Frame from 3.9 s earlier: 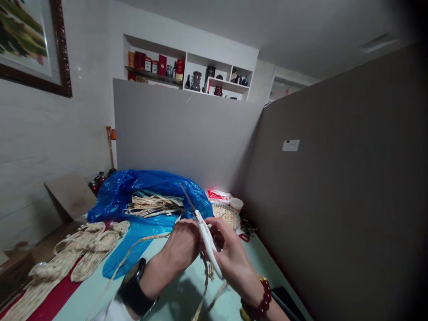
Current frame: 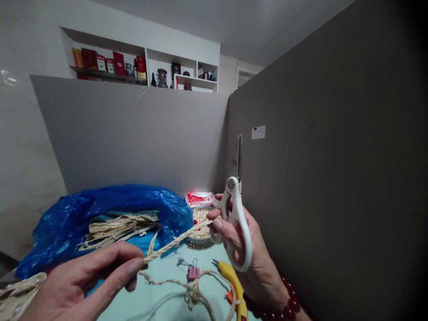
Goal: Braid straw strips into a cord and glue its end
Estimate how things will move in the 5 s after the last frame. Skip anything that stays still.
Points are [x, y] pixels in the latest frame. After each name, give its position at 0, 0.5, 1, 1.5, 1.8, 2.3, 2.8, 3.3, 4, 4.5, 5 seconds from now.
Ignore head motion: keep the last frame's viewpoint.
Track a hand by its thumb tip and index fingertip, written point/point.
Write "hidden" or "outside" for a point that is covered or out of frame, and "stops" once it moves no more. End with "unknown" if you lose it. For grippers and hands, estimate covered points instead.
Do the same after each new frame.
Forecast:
white-handled scissors: [235, 201] [246, 194] [241, 196] [224, 202] [178, 244] [177, 242] [180, 241] [181, 241] [197, 226] [192, 229] [189, 234]
braided straw cord: [171, 245] [174, 242] [172, 248] [139, 234] [118, 240] [119, 250] [115, 262] [113, 265] [154, 239] [173, 262] [177, 269]
right hand: [216, 218]/[216, 204] [230, 206]/[229, 192] [227, 206]/[227, 194] [216, 214]/[223, 197] [206, 258]/[190, 227] [209, 255]/[186, 227] [208, 249]/[186, 224] [212, 245]/[188, 225] [189, 247]/[184, 223] [177, 273]/[181, 225] [180, 280]/[181, 240]

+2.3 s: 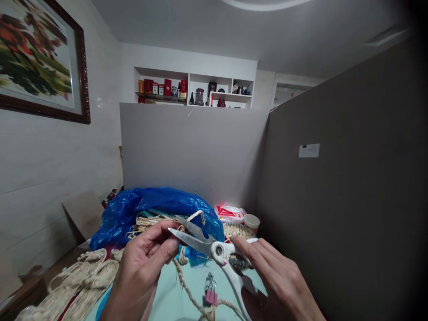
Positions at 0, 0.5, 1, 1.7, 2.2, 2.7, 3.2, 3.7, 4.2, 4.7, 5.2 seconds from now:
white-handled scissors: [221, 253] [225, 253] [225, 253] [239, 242] [238, 244] [235, 248] [237, 244] [241, 243] [236, 249] [245, 237] [218, 252]
braided straw cord: [177, 245] [175, 255] [176, 258] [201, 244] [221, 273] [224, 281] [227, 281] [228, 280] [230, 281] [212, 245] [192, 219]
left hand: [181, 234]/[180, 226] [182, 235]/[176, 226] [189, 236]/[187, 233] [205, 247]/[201, 242] [210, 264]/[212, 274] [221, 271]/[218, 290] [226, 267]/[217, 286] [228, 272]/[221, 293] [219, 267]/[210, 265] [204, 241]/[200, 250] [183, 230]/[181, 231]
right hand: [254, 278]/[232, 240] [252, 270]/[234, 237] [257, 267]/[234, 239] [232, 262]/[226, 235] [227, 285]/[227, 237] [232, 293]/[225, 253] [236, 284]/[226, 250] [240, 279]/[229, 248] [242, 298]/[227, 258] [241, 257]/[241, 228] [244, 278]/[225, 239]

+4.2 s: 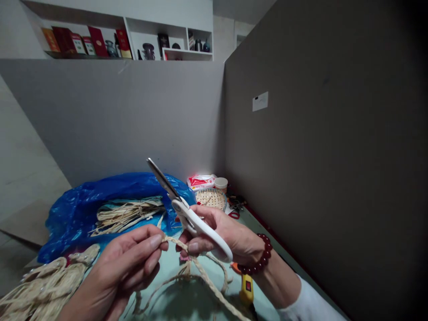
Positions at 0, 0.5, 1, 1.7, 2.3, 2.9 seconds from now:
white-handled scissors: [187, 214] [199, 200] [173, 221] stops
braided straw cord: [181, 245] [163, 217] [130, 200] [125, 198] [128, 201] [125, 205]
left hand: [165, 237]/[162, 238] [150, 217]/[149, 228] [117, 214]/[118, 217] [112, 220]/[110, 219] [112, 218]/[112, 221] [103, 219]/[109, 225]
right hand: [188, 257]/[182, 224] [195, 219]/[195, 192] [201, 235]/[178, 207] [199, 224]/[177, 201] [201, 222]/[180, 201] [202, 224]/[180, 205]

